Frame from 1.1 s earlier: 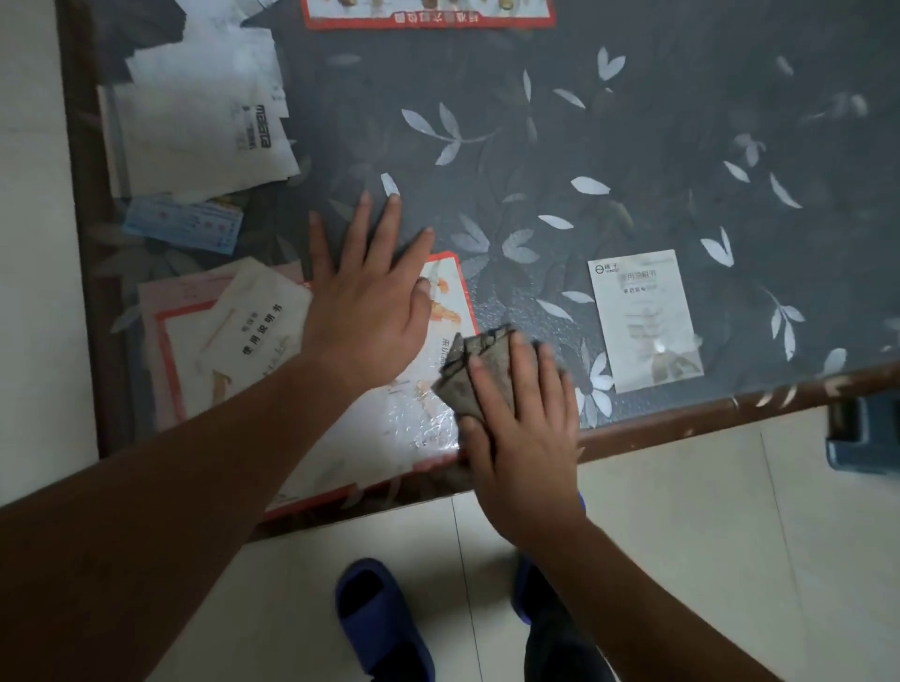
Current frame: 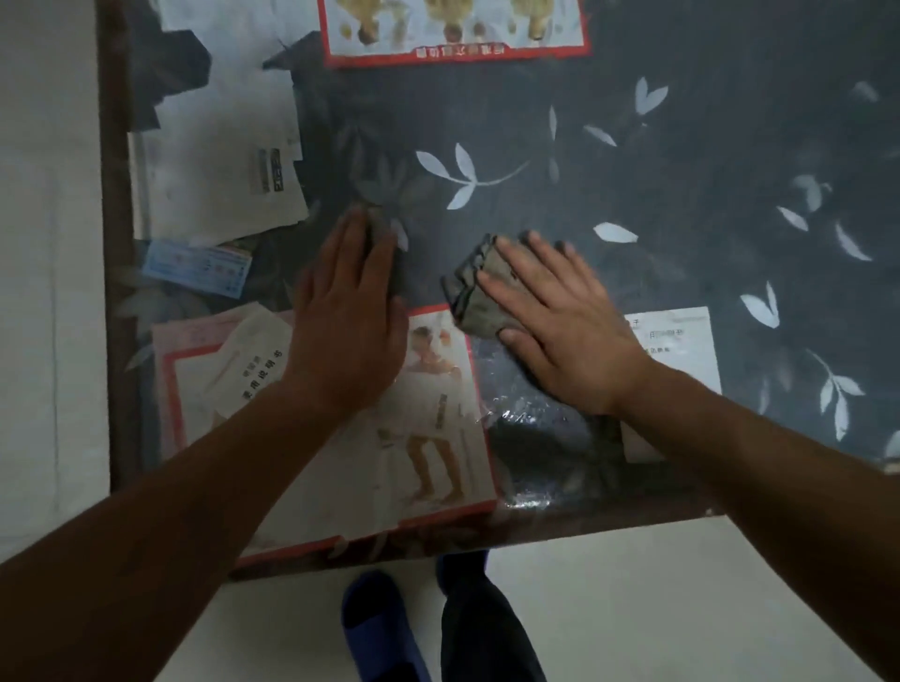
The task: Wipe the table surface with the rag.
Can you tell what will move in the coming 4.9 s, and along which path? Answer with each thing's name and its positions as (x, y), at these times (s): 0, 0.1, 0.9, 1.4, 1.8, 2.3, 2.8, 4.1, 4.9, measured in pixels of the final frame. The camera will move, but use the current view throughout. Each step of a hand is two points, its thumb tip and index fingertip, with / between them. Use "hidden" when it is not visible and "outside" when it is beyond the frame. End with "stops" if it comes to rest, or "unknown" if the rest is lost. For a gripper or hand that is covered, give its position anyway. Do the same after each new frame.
gray rag: (492, 288) (523, 208) (462, 203) (430, 55) outside outside outside (305, 122) (165, 50)
left hand: (397, 293)/(379, 224) (393, 256)/(379, 203) (360, 183)/(349, 149) (346, 126)/(324, 57) (344, 126)/(320, 66) (349, 131)/(326, 73) (258, 155)/(241, 108) (245, 211)/(210, 165) (247, 264)/(198, 211)
right hand: (507, 322)/(492, 268) (526, 237)/(521, 183) (472, 233)/(445, 188) (437, 85)/(424, 40) outside outside outside (321, 159)/(293, 109) (169, 79)/(143, 29)

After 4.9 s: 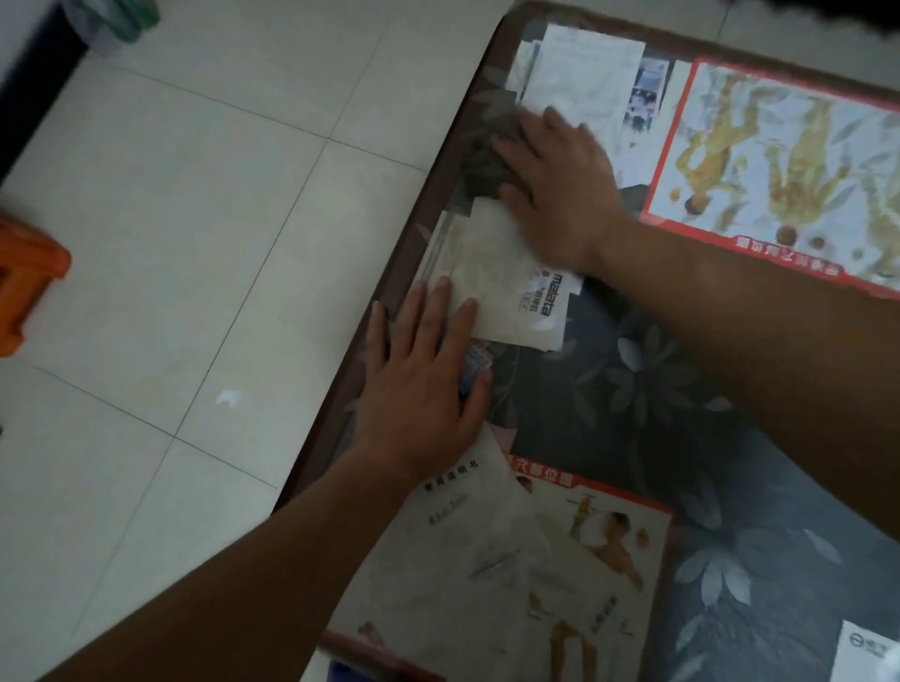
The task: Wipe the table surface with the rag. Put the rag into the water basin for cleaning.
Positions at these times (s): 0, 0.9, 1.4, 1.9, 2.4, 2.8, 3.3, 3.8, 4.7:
gray rag: (509, 159) (528, 458) (409, 367) (381, 467) (496, 602) (353, 595) (737, 623) (625, 617) hidden
left hand: (485, 367)/(465, 298) (418, 499)/(413, 430) (403, 519)/(401, 443) (346, 566)/(341, 494) (314, 605)/(328, 515) (306, 622)/(322, 519) (471, 641)/(475, 580) (536, 667)/(506, 599) unknown
right hand: (502, 185)/(499, 135) (529, 501)/(529, 434) (426, 406)/(411, 351) (397, 511)/(386, 450) (487, 655)/(510, 582) (342, 648)/(360, 574) (719, 650)/(772, 604) (627, 669)/(627, 600) unknown

